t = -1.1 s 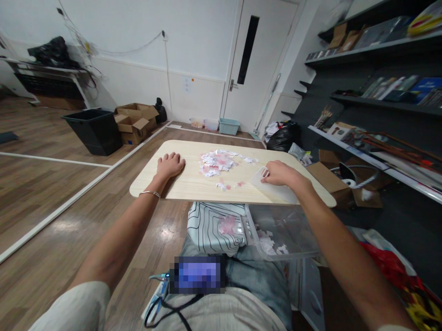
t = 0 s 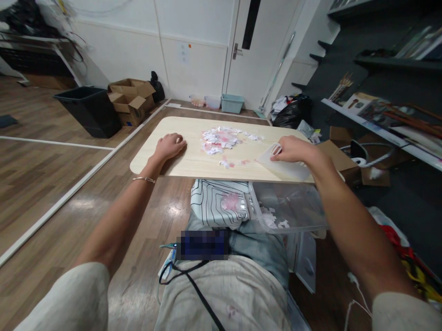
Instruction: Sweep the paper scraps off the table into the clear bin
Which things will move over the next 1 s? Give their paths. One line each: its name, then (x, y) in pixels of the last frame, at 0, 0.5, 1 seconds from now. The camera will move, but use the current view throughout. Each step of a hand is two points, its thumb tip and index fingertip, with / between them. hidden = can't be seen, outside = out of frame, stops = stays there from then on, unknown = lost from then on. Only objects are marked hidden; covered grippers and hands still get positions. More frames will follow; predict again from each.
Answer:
left hand: (184, 140)/(184, 142) (180, 229)/(174, 239) (192, 232)/(179, 239)

